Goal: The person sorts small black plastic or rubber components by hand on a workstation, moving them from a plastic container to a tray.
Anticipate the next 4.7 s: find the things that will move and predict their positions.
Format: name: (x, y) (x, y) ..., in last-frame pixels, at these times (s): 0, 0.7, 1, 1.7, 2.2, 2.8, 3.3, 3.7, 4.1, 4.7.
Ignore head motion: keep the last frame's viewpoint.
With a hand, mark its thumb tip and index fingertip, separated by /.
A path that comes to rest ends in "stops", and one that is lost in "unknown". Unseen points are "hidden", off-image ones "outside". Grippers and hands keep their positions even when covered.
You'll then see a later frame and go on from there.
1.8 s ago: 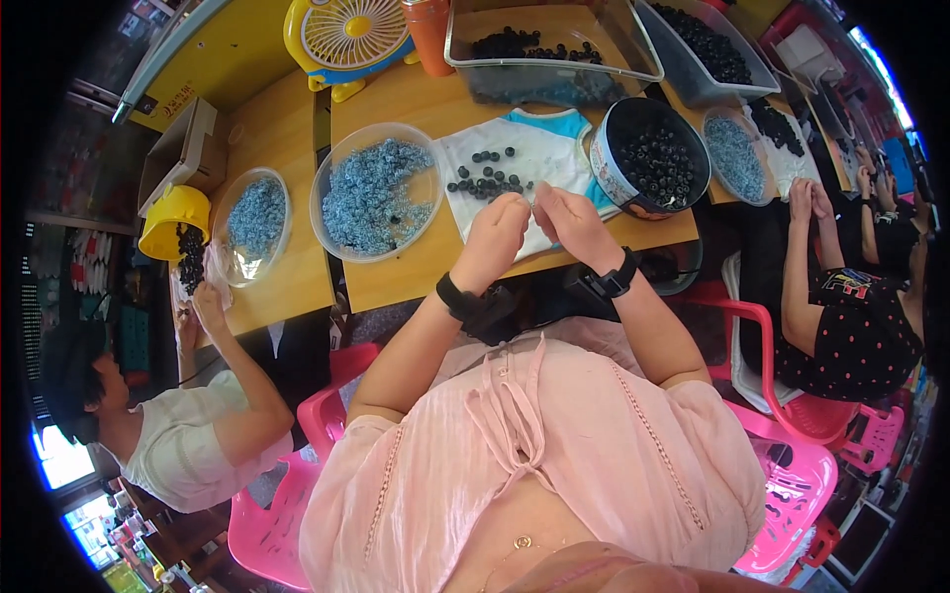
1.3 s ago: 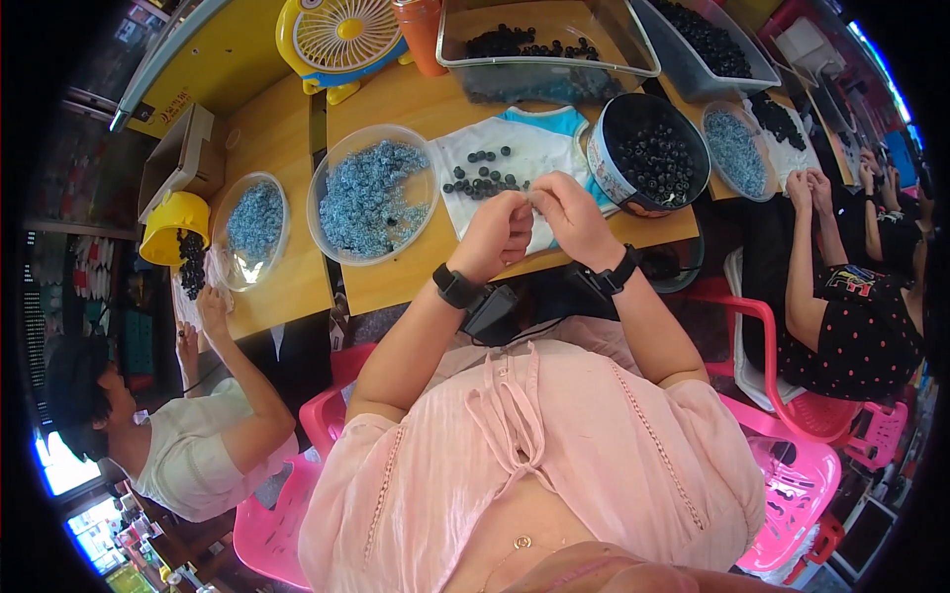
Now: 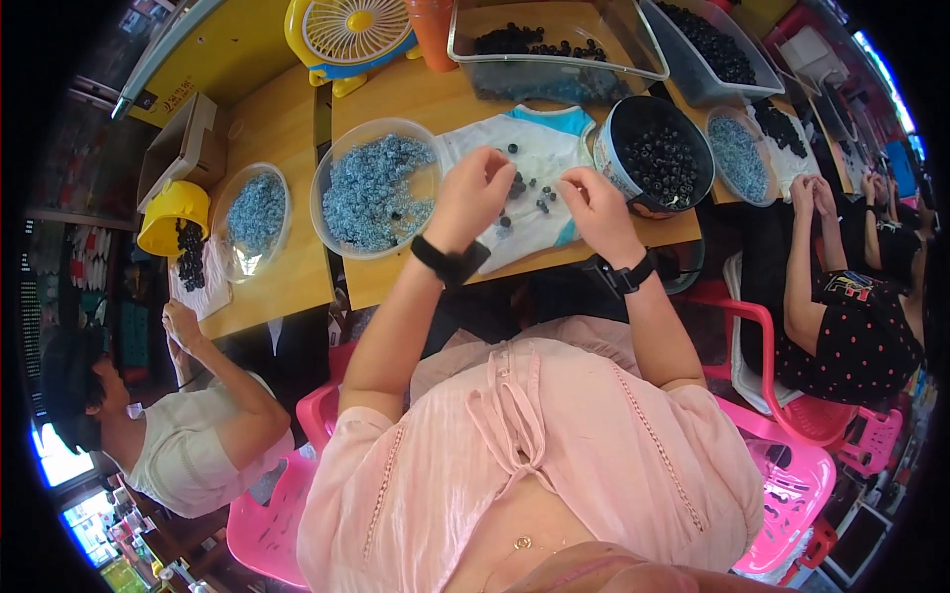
black ring-shaped component: hidden hidden (514, 169) (487, 207) (509, 213) (514, 211) (509, 215) stops
left hand: (506, 163)/(501, 169) (517, 175)/(516, 170) (509, 167)/(521, 161) (473, 197)/(496, 193) (491, 203)/(517, 205) (501, 213)/(516, 201) (507, 223)/(516, 207) (498, 218)/(514, 202) stops
right hand: (563, 189)/(564, 184) (570, 198)/(571, 190) (569, 200)/(571, 191) (571, 198)/(571, 187) (522, 214)/(519, 203) (528, 211)/(526, 203) (525, 218)/(524, 208) (521, 227)/(520, 215) (519, 226)/(518, 214) (524, 216)/(521, 207)

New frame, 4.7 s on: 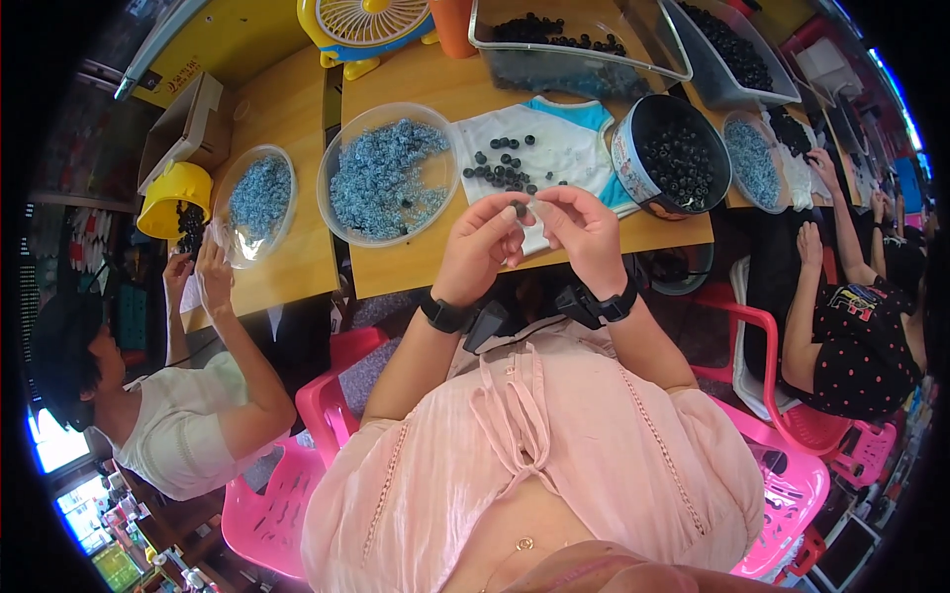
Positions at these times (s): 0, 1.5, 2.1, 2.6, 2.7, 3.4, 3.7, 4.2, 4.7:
black ring-shaped component: (520, 211) (511, 203) (519, 213) (521, 233) (521, 233) (524, 229) (524, 229) (522, 231) (522, 250)
left hand: (508, 210)/(525, 195) (496, 205)/(509, 196) (505, 212)/(507, 205) (499, 208)/(498, 200) (495, 210)/(495, 202) (522, 237)/(526, 221) (524, 237)/(525, 223) (524, 243)/(521, 225) (526, 257)/(521, 238)
right hand: (541, 209)/(537, 200) (532, 216)/(530, 208) (535, 217)/(533, 202) (547, 210)/(542, 203) (544, 222)/(541, 215) (557, 213)/(557, 206) (547, 227)/(545, 217) (553, 218)/(548, 209) (536, 253)/(531, 246)

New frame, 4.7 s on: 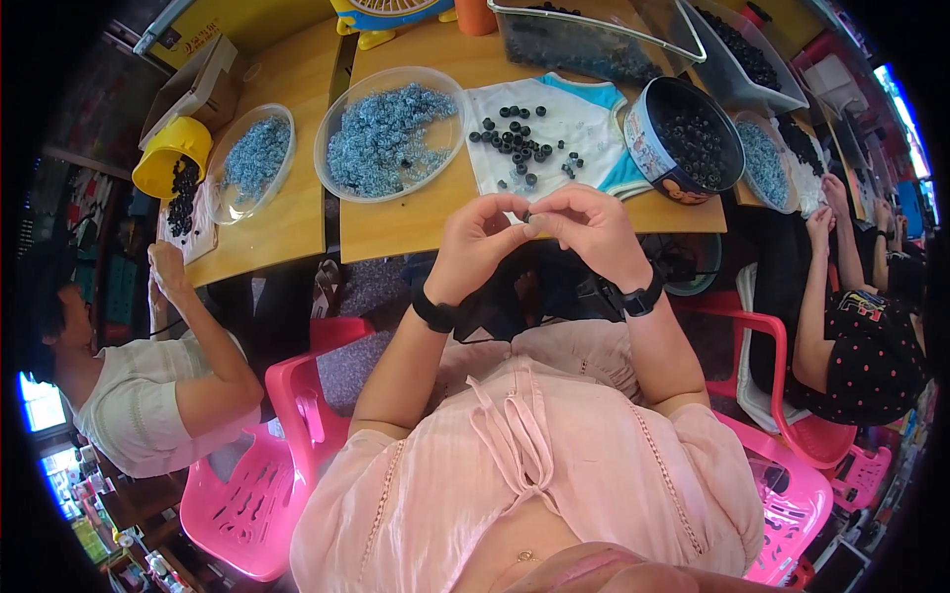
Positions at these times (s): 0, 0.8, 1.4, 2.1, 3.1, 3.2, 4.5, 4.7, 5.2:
black ring-shaped component: (527, 218) (530, 225) (518, 205) (522, 207) (533, 239) (535, 238) hidden hidden hidden
left hand: (531, 227)/(527, 208) (520, 223)/(534, 215) (517, 211)/(519, 198) (520, 215)/(525, 200) (533, 248)/(533, 227) (534, 249)/(535, 228) (533, 235)/(537, 226) stops
right hand: (543, 220)/(537, 213) (538, 227)/(525, 211) (569, 145)/(567, 141) (535, 205)/(528, 196) (547, 227)/(531, 237) (546, 230)/(533, 239) (659, 140)/(657, 123) (691, 137)/(692, 117) (562, 112)/(556, 98)

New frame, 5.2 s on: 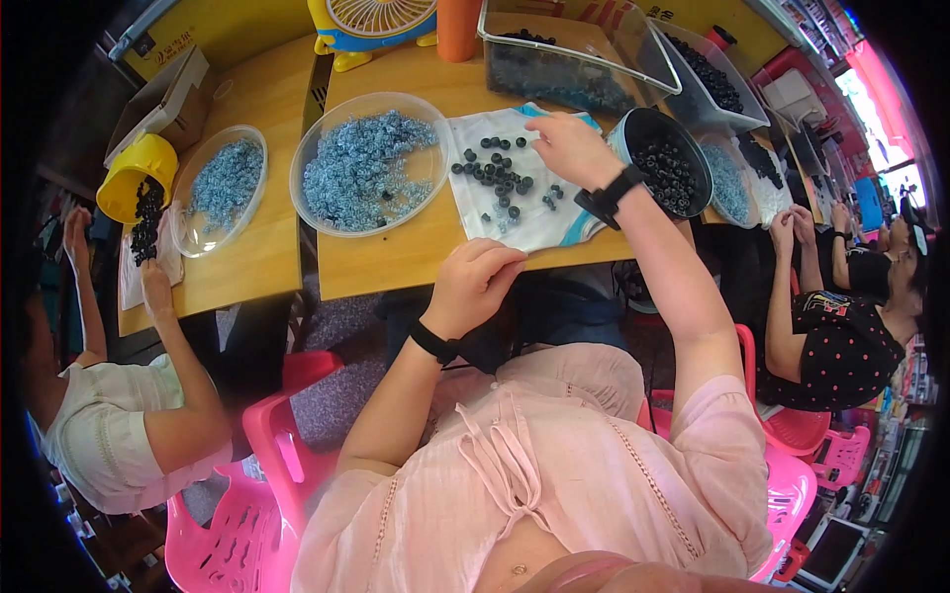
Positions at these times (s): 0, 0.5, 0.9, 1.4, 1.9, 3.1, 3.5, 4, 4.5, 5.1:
black ring-shaped component: (521, 142) (511, 228) (521, 268) (528, 274) (497, 245) (502, 266) (495, 250) stops
left hand: (514, 266)/(518, 258) (497, 253)/(500, 227) (510, 275)/(521, 257) (519, 286)/(523, 263) (494, 257)/(493, 240) (498, 273)/(502, 256) (492, 262)/(491, 245) stops
right hand: (538, 142)/(532, 128) (518, 226)/(514, 232) (525, 261)/(509, 272) (533, 266)/(521, 282) (585, 175)/(579, 168) (519, 267)/(509, 257) (566, 204)/(561, 194) (557, 204)/(554, 197) (564, 211)/(561, 201) (558, 216)/(553, 209)

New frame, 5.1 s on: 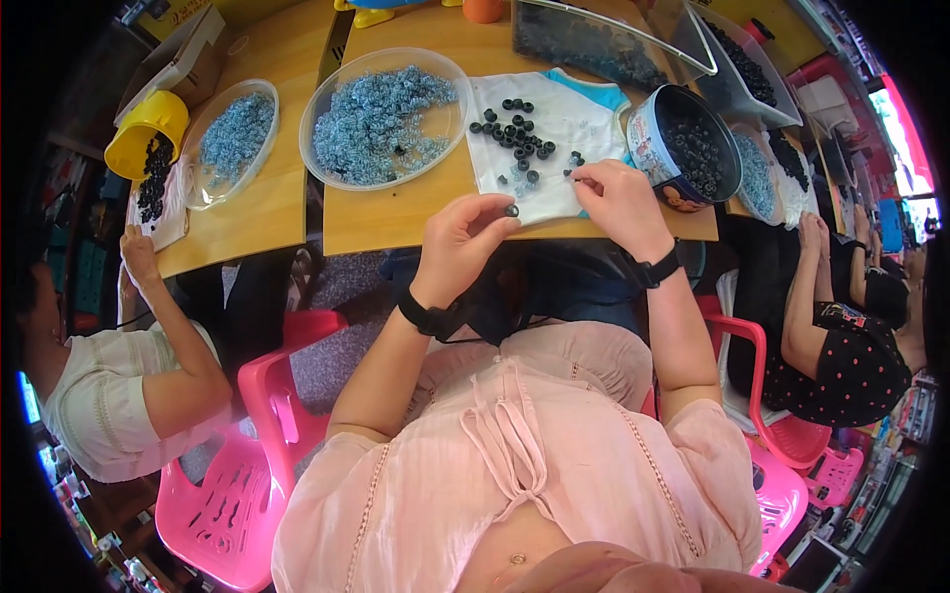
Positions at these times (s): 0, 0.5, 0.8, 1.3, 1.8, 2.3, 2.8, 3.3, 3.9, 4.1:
black ring-shaped component: (511, 211) (523, 221) (524, 226) (534, 243) (598, 184) hidden hidden hidden hidden hidden
black ring-shaped component: hidden hidden (544, 152) (544, 152) (544, 152) (544, 152) (528, 167) (517, 222) stops
left hand: (511, 224)/(507, 205) (520, 234)/(518, 213) (522, 238)/(519, 216) (528, 255)/(531, 228) (525, 239)/(527, 221) (516, 224)/(516, 216) (509, 219)/(511, 200) (515, 230)/(516, 209) (512, 223)/(515, 203) (517, 224)/(522, 206)
right hand: (580, 185)/(575, 178) (543, 225)/(533, 212) (541, 229)/(531, 217) (543, 237)/(522, 235) (605, 194)/(599, 183) (565, 156)/(560, 142) (541, 174)/(536, 165) (551, 196)/(539, 197) (590, 140)/(591, 140) (559, 188)/(551, 178)

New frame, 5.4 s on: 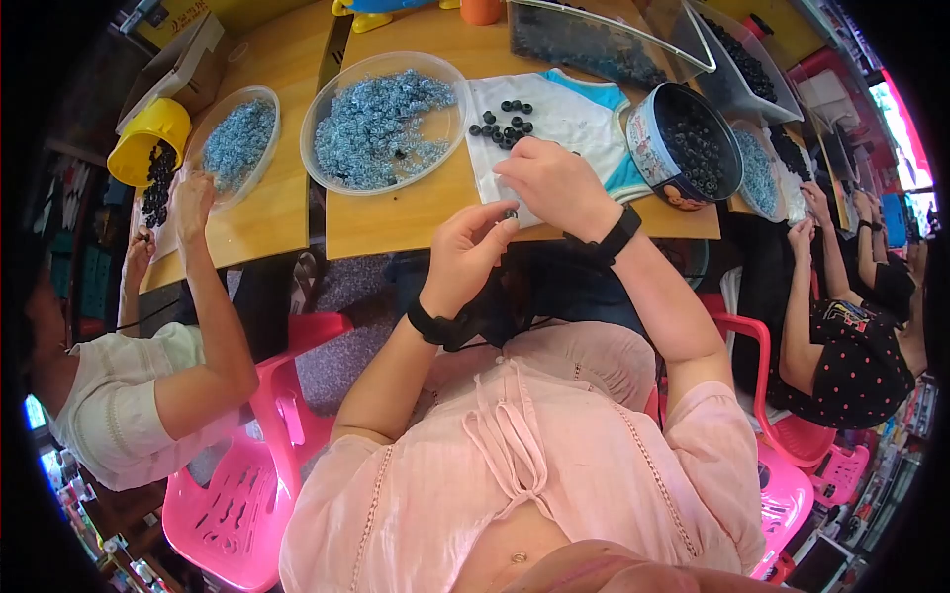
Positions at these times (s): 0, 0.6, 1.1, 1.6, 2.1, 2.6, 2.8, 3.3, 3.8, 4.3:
black ring-shaped component: (509, 215) (517, 216) (524, 226) (528, 241) hidden hidden hidden hidden hidden hidden
black ring-shaped component: (552, 147) (552, 147) (552, 147) (552, 147) (552, 147) (552, 147) (552, 147) (527, 216) (537, 238) (532, 243)
left hand: (513, 226)/(515, 209) (516, 227)/(521, 210) (523, 238)/(527, 217) (529, 250)/(533, 225) (517, 223)/(516, 206) (511, 220)/(511, 210) (513, 218)/(512, 209) (524, 228)/(519, 200) (532, 245)/(537, 228) (528, 245)/(532, 233)
right hand: (518, 180)/(510, 174) (533, 214)/(524, 201) (536, 223)/(528, 213) (537, 231)/(526, 241) (669, 133)/(678, 107) (583, 142)/(580, 137) (565, 147)/(561, 138) (544, 204)/(523, 210) (554, 229)/(536, 234) (547, 236)/(531, 236)

